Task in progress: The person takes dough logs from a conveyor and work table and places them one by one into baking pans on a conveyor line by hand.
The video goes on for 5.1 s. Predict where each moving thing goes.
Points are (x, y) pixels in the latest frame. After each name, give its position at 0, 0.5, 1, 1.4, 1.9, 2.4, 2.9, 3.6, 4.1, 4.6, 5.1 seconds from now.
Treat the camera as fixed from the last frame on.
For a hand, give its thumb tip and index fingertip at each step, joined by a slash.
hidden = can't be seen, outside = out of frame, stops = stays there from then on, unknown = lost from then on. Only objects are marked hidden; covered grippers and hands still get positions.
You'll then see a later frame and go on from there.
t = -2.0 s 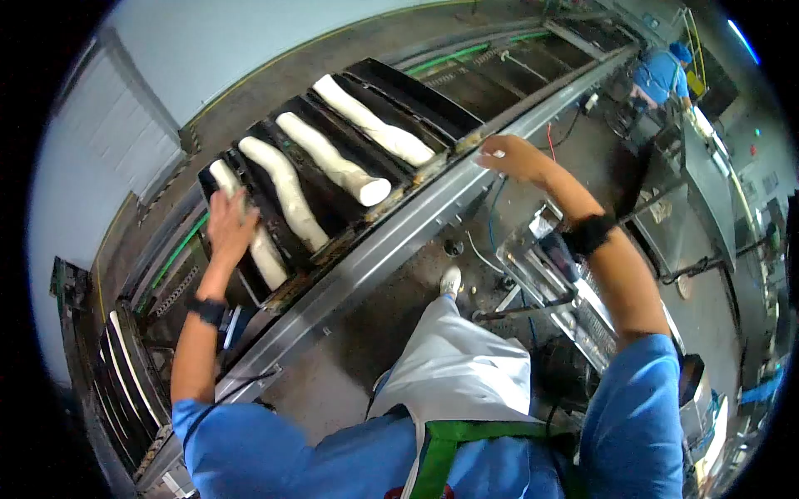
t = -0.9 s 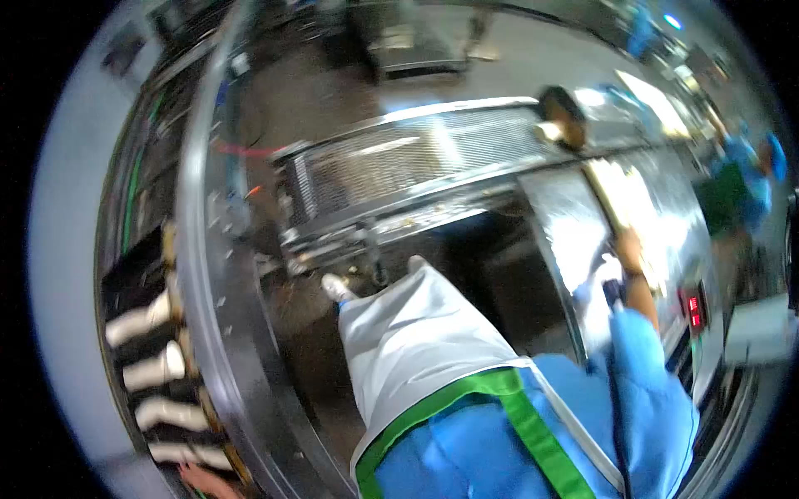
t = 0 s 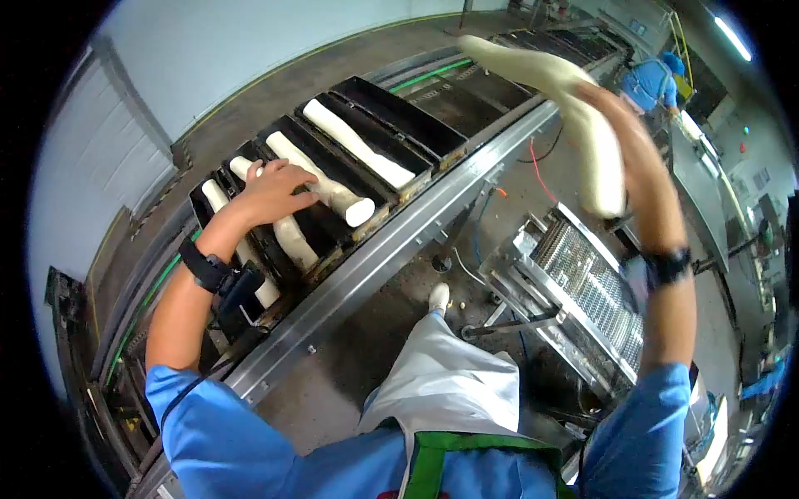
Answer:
pale dough log: (318, 182) (318, 178) (321, 205) hidden hidden hidden hidden hidden hidden hidden hidden
pale dough log: (568, 90) (417, 125) (417, 125) hidden hidden hidden hidden hidden hidden hidden hidden
pale dough log: (660, 364) (654, 342) (646, 322) (626, 299) (658, 417) (640, 440) (638, 439) (646, 438) stops
pale dough log: hidden hidden hidden hidden (725, 363) (725, 363) (725, 363) (725, 363) (686, 290) (690, 229) (641, 49)
left hand: (317, 197)/(316, 183) (343, 215)/(338, 191) (363, 197)/(344, 182) (581, 219)/(572, 199) (623, 307)/(630, 292) (628, 281)/(637, 265) (630, 280)/(636, 265) (636, 289)/(644, 270) (646, 285)/(654, 275) (671, 225)/(669, 243) (628, 53)/(623, 53)
right hand: (583, 125)/(570, 98) (532, 180)/(526, 177) (631, 296)/(636, 278) (629, 286)/(632, 277) (691, 451)/(697, 447) (645, 466)/(660, 466) (639, 461)/(651, 464) (641, 460)/(651, 462) (629, 465)/(642, 466) (633, 461)/(644, 466) (644, 414)/(656, 421)

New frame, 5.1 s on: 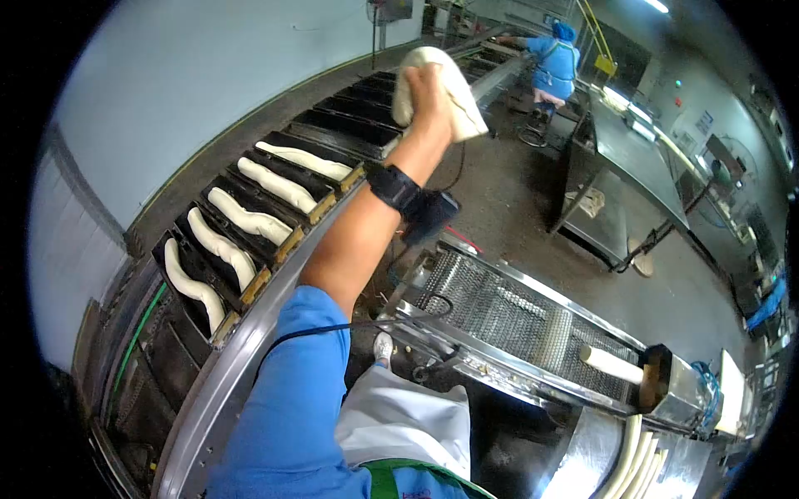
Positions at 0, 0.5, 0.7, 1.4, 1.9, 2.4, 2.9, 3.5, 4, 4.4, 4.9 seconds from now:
pale dough log: (627, 459) (627, 459) (619, 459) (551, 181) (335, 148) (335, 148) (294, 185) (268, 216) stops
pale dough log: (639, 465) (639, 465) (633, 465) (572, 180) (354, 139) (354, 139) (354, 139) (298, 191) (267, 214) (244, 235) (222, 240)
pale dough log: (433, 69) (337, 143) (337, 143) (310, 157) (311, 173) (296, 191) (271, 202) stops
pale dough log: (613, 364) (613, 364) (613, 364) (613, 364) (613, 364) (497, 266) (428, 139) (317, 180) (317, 180) (317, 180) (246, 229)
pale dough log: hidden hidden hidden hidden hidden hidden hidden (482, 244) (482, 244) (473, 243) (370, 130)
left hand: (439, 67)/(437, 68) (412, 157)/(400, 154) (430, 196)/(420, 182) (308, 149)/(312, 150) (311, 185)/(318, 179) (289, 187)/(292, 185) (309, 199)/(305, 204) (307, 202)/(304, 200) (269, 217)/(266, 204) (245, 235)/(246, 227) (253, 233)/(250, 234)
right hand: (583, 485)/(604, 482) (571, 471)/(591, 471) (571, 477)/(589, 478) (551, 185)/(567, 181) (391, 124)/(398, 114) (524, 294)/(528, 274) (420, 129)/(418, 135) (381, 152)/(389, 143) (500, 276)/(490, 254) (483, 239)/(486, 230) (429, 86)/(437, 76)

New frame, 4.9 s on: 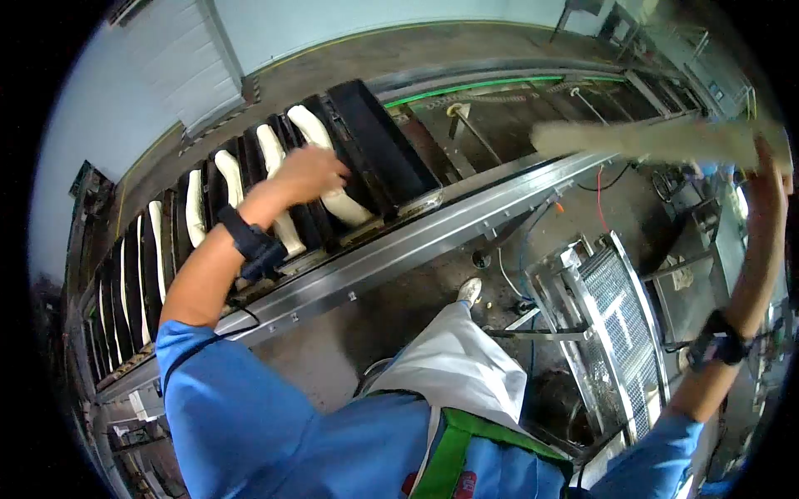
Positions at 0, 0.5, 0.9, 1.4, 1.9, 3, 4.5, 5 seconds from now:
pale dough log: (325, 165) (274, 193) hidden hidden hidden hidden hidden hidden
pale dough log: (662, 141) (311, 212) (311, 212) hidden hidden hidden hidden hidden
pale dough log: hidden hidden (678, 380) (678, 393) (644, 497) outside stops
pale dough log: hidden hidden hidden hidden (690, 497) (690, 497) (685, 373) (697, 381)
left hand: (338, 183)/(331, 179) (318, 233)/(304, 236) (384, 263)/(382, 246) (603, 367)/(605, 351) (594, 389)/(596, 380) (573, 397)/(573, 387) (635, 324)/(654, 308) (648, 316)/(646, 307)
right hand: (753, 153)/(753, 138) (436, 252)/(419, 205) (571, 334)/(572, 305) (649, 323)/(659, 308) outside outside outside outside

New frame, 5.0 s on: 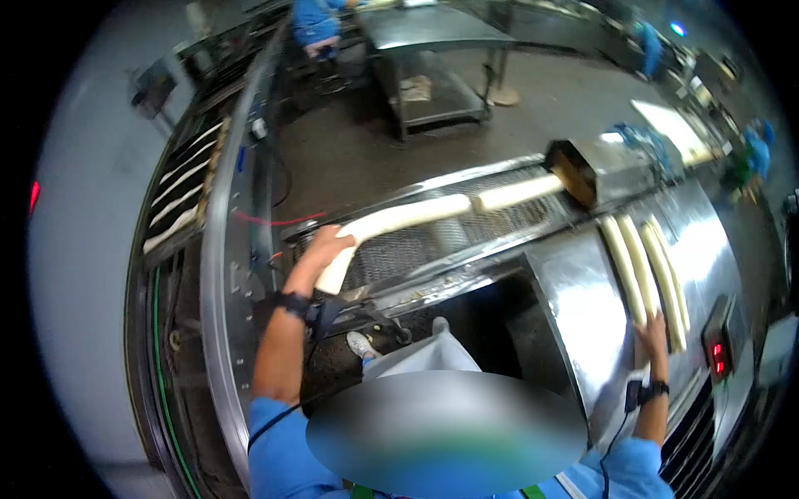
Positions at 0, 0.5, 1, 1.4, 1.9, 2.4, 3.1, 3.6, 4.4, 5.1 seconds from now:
pale dough log: (381, 222) (602, 224) (614, 290) (619, 270) (620, 283) (623, 273) stops
pale dough log: (518, 192) (518, 192) (518, 192) (518, 192) (442, 206) (498, 203) (622, 295) (619, 278) (605, 275) (605, 275)
pale dough log: hidden hidden hidden (591, 185) (591, 185) (591, 185) (591, 185) (591, 185) (414, 196) (177, 151)
left hand: (354, 241)/(351, 238) (612, 242)/(605, 243) (512, 267)/(501, 251) (429, 242)/(422, 209) (366, 235)/(365, 206) (466, 195)/(470, 195) (517, 279)/(508, 271) (495, 289)/(490, 283) (381, 225)/(375, 204) (192, 135)/(200, 136)
right hand: (634, 326)/(649, 309) (641, 318)/(646, 311) (617, 308)/(631, 274) (608, 259)/(621, 237) (627, 326)/(640, 298) (632, 321)/(642, 295) (615, 297)/(614, 271) (590, 239)/(598, 209) (618, 334)/(632, 299) (618, 328)/(629, 307)

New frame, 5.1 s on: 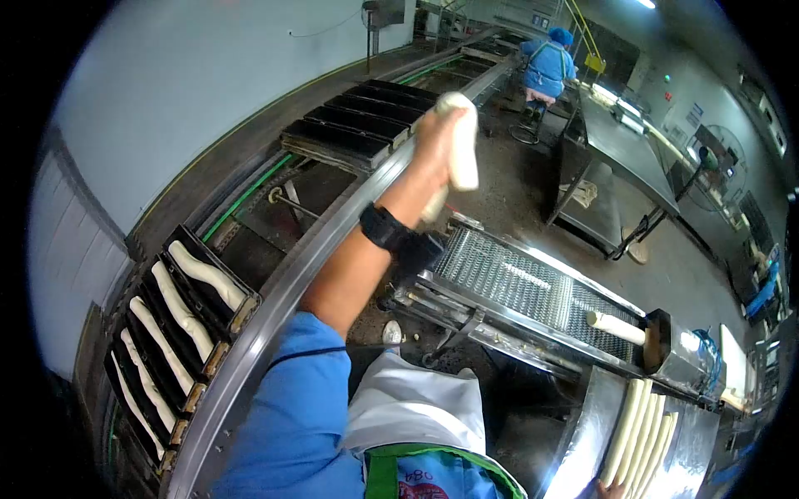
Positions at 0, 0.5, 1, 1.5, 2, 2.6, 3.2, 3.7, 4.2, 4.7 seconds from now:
pale dough log: (634, 437) (634, 437) (613, 286) (334, 129) (302, 181) (302, 181) (302, 181) (302, 181) (296, 183) (307, 181)
pale dough log: (622, 433) (622, 433) (595, 279) (322, 138) (286, 200) (286, 200) (286, 200) (280, 209) (281, 189) (281, 189)
pale dough log: (459, 125) (315, 164) (262, 211) stops
pale dough log: (617, 327) (617, 327) (617, 327) (617, 327) (533, 279) (392, 115) (324, 173) stops
pale dough log: hidden hidden hidden hidden hidden hidden hidden (555, 273) (485, 154) (361, 139)
left hand: (465, 116)/(465, 121) (339, 156)/(339, 162) (313, 202)/(308, 193) (304, 224)/(295, 215) (298, 231)/(291, 226) (286, 243)/(279, 236) (279, 238)/(281, 231) (272, 225)/(273, 220) (317, 208)/(310, 215) (323, 212)/(316, 218)
right hand: (599, 480)/(617, 469) (596, 470)/(609, 463) (632, 266)/(628, 259) (358, 118)/(365, 113) (533, 292)/(534, 272) (389, 117)/(391, 119) (542, 268)/(541, 254) (579, 294)/(581, 273) (505, 151)/(501, 157) (383, 120)/(380, 128)

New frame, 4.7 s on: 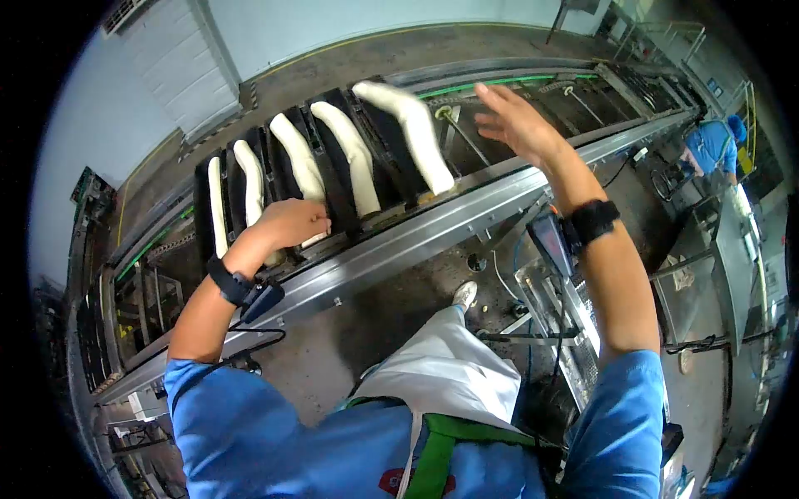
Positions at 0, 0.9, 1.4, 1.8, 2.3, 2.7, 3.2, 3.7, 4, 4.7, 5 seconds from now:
pale dough log: (303, 172) (270, 179) hidden hidden hidden hidden hidden hidden hidden hidden hidden
pale dough log: (353, 152) (316, 173) (274, 170) hidden hidden hidden hidden hidden hidden hidden hidden
pale dough log: (413, 122) (424, 154) (424, 154) (424, 154) hidden hidden hidden hidden hidden hidden hidden
pale dough log: hidden (674, 327) (674, 327) (667, 337) (703, 426) (609, 490) stops
pale dough log: hidden hidden hidden (692, 406) (692, 406) (692, 406) (692, 406) (692, 406) (680, 370) (712, 412) (618, 494)
left hand: (328, 222)/(320, 222) (314, 185)/(321, 184) (260, 210)/(255, 222) (294, 141)/(287, 141) (572, 229)/(571, 217) (608, 312)/(607, 304) (507, 203)/(514, 185) (501, 203)/(503, 192) (500, 206)/(503, 196) (509, 204)/(516, 198) (523, 200)/(527, 191)
right hand: (487, 86)/(486, 91) (669, 334)/(661, 333) (664, 333)/(662, 330) (628, 288)/(632, 267) (697, 462)/(714, 456) outside (581, 495)/(605, 498) (600, 470)/(617, 478) (635, 344)/(656, 327) (717, 429)/(723, 431) outside

